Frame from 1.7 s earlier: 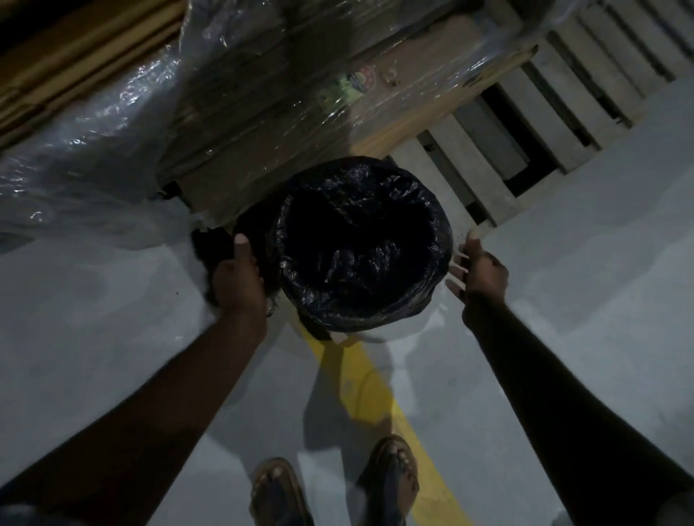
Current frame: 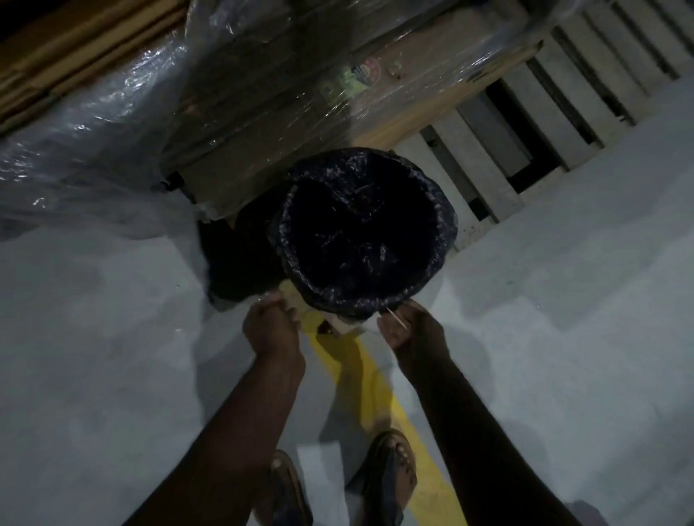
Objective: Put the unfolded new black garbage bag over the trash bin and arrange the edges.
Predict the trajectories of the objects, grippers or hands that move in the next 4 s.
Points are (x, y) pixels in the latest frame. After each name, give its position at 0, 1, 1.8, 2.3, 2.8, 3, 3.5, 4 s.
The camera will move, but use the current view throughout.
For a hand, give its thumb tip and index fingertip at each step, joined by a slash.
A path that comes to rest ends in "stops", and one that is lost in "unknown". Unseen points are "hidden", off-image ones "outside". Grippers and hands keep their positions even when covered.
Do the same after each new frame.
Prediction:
left hand: (286, 303)/(290, 292) (273, 233)/(283, 237) (308, 300)/(317, 294) (311, 302)/(310, 295) (327, 281)/(329, 275) (332, 288)/(334, 276) (318, 243)/(321, 231) (331, 249)/(341, 221)
right hand: (399, 310)/(395, 303) (445, 242)/(434, 245) (389, 320)/(388, 320) (393, 312)/(385, 298) (404, 303)/(390, 295) (397, 301)/(378, 291) (489, 257)/(485, 249) (376, 225)/(380, 224)

